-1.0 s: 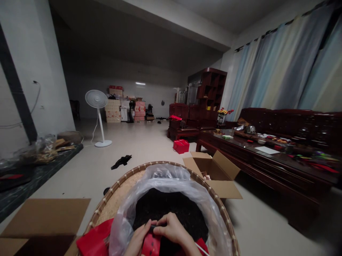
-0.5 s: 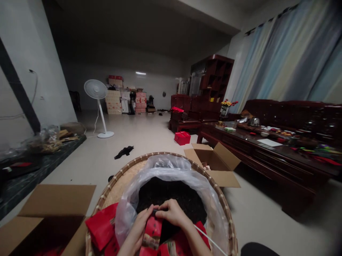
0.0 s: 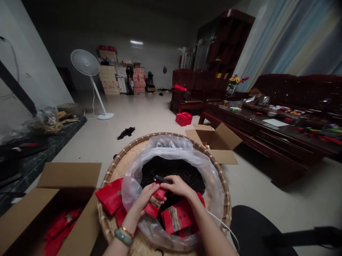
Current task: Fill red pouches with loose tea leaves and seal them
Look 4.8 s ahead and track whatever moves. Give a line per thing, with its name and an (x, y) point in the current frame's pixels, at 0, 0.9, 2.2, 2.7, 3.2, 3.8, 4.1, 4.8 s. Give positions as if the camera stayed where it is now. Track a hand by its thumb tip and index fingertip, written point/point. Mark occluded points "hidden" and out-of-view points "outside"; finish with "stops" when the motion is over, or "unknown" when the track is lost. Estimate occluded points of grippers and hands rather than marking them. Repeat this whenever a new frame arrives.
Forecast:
red tea pouch: (156, 200) (156, 194) (89, 180) hidden hidden hidden hidden hidden
red tea pouch: (177, 217) (177, 217) (179, 221) (169, 190) (168, 183) (166, 192) stops
black handheld heat sealer: (165, 181) hidden (184, 183) stops
left hand: (160, 185)/(161, 187) (159, 182)/(160, 183) (89, 175)/(95, 162) (171, 193)/(174, 187) (163, 183)/(160, 175) (158, 181)/(156, 173) (158, 183)/(158, 175) (156, 181)/(157, 179)
right hand: (161, 185)/(161, 184) (163, 179)/(163, 178) (177, 209)/(180, 211) (177, 180)/(177, 173) (176, 184)/(178, 172) (168, 200)/(171, 188) (170, 198)/(170, 187) (170, 199)/(168, 191)

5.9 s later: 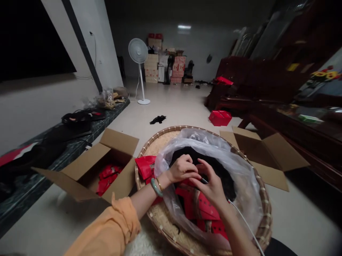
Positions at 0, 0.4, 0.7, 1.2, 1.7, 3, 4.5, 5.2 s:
red tea pouch: (191, 181) (195, 186) (199, 175) (199, 176) (195, 177) (187, 167) (185, 167) (187, 164)
handful of dark tea leaves: hidden hidden hidden hidden hidden (197, 162) (192, 160) (190, 159)
left hand: (201, 175)/(199, 174) (211, 181)/(207, 182) (202, 172)/(210, 162) (190, 178)/(201, 166) (188, 181)/(195, 168) (189, 170)/(186, 158) (189, 171)/(185, 158) (191, 167)/(185, 154)
right hand: (192, 178)/(197, 161) (190, 187)/(189, 186) (201, 175)/(194, 176) (205, 171)/(195, 171) (200, 173)/(191, 173) (194, 161)/(196, 151) (194, 167)/(187, 152) (193, 167)/(186, 160)

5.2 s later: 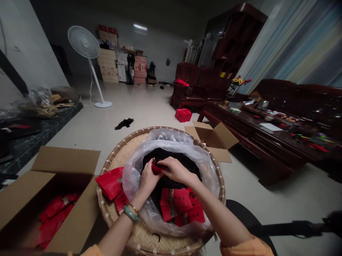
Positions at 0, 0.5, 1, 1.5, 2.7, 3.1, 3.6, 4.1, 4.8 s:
red tea pouch: (157, 169) (158, 170) (157, 172) (159, 174) (162, 181) (165, 181) (165, 181) (165, 181) (159, 182)
left hand: (162, 171)/(155, 159) (163, 173)/(158, 164) (163, 176)/(161, 170) (163, 178)/(163, 167) (164, 179)/(164, 172) (167, 184)/(168, 178) (167, 184)/(166, 177) (164, 175)/(166, 174) (165, 176)/(164, 174)
right hand: (162, 170)/(155, 166) (165, 166)/(161, 164) (164, 171)/(161, 172) (167, 167)/(164, 159) (167, 173)/(165, 172) (169, 179)/(173, 179) (168, 177)/(172, 178) (167, 171)/(169, 169) (176, 178)/(176, 166)

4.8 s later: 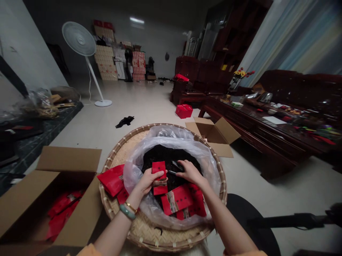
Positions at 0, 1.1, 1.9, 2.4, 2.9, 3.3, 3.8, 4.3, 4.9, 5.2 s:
red tea pouch: (159, 178) (162, 184) (160, 185) (160, 186) (160, 186) (160, 186) (159, 186) (160, 186) (158, 182) (159, 182)
black handheld heat sealer: (177, 169) (171, 168) stops
left hand: (165, 172)/(164, 170) (170, 179)/(169, 174) (159, 164)/(164, 165) (159, 164)/(163, 166) (159, 164)/(163, 165) (159, 165)/(163, 165) (159, 164)/(163, 165) (159, 164)/(163, 165) (164, 170)/(165, 172) (165, 171)/(167, 173)
right hand: (176, 174)/(176, 162) (173, 174)/(169, 166) (170, 172)/(166, 169) (169, 172)/(166, 169) (170, 172)/(166, 169) (170, 173)/(166, 170) (169, 172)/(166, 170) (169, 173)/(166, 170) (169, 170)/(167, 167) (170, 174)/(169, 170)

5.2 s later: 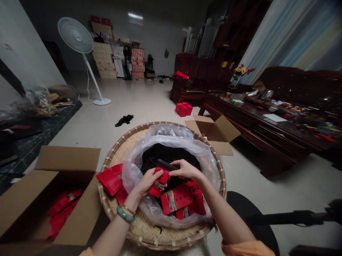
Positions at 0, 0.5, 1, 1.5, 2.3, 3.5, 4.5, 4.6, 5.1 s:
red tea pouch: (176, 199) (176, 199) (176, 199) (176, 199) (180, 197) (174, 189) (170, 184) stops
black handheld heat sealer: (168, 166) (175, 157) (176, 156) (184, 161) (185, 161) (201, 168) stops
left hand: (164, 170)/(167, 173) (166, 170)/(165, 165) (158, 162)/(165, 162) (158, 164)/(167, 170) (179, 212)/(180, 184) (167, 179)/(166, 182) (165, 180)/(165, 170) (165, 181)/(167, 171) (165, 183)/(171, 173)
right hand: (169, 174)/(168, 169) (168, 168)/(170, 162) (168, 168)/(171, 161) (179, 160)/(180, 162) (182, 165)/(183, 163) (182, 176)/(179, 166) (176, 178)/(171, 169) stops

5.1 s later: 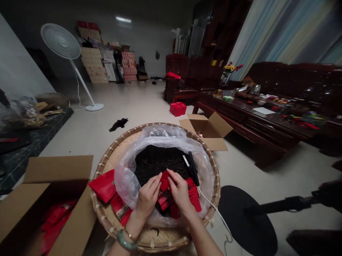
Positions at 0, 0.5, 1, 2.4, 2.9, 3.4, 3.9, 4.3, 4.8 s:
red tea pouch: (165, 185) (162, 186) (162, 188) (147, 174) (145, 171) (149, 168) (152, 167) stops
handful of dark tea leaves: hidden hidden hidden hidden (160, 164) (167, 156) (165, 156) (165, 150) (159, 159)
left hand: (158, 184)/(163, 174) (156, 180)/(158, 180) (159, 182)/(161, 183) (143, 168)/(153, 169) (141, 167)/(148, 167) (154, 173)/(149, 163) (157, 173)/(151, 163) (159, 172)/(152, 162) (159, 171)/(152, 160)
right hand: (170, 178)/(166, 169) (168, 180)/(164, 171) (162, 182)/(164, 184) (161, 170)/(157, 151) (161, 173)/(157, 158) (166, 160)/(164, 152) (166, 153)/(166, 150) (167, 154)/(164, 145) (162, 163)/(155, 154)

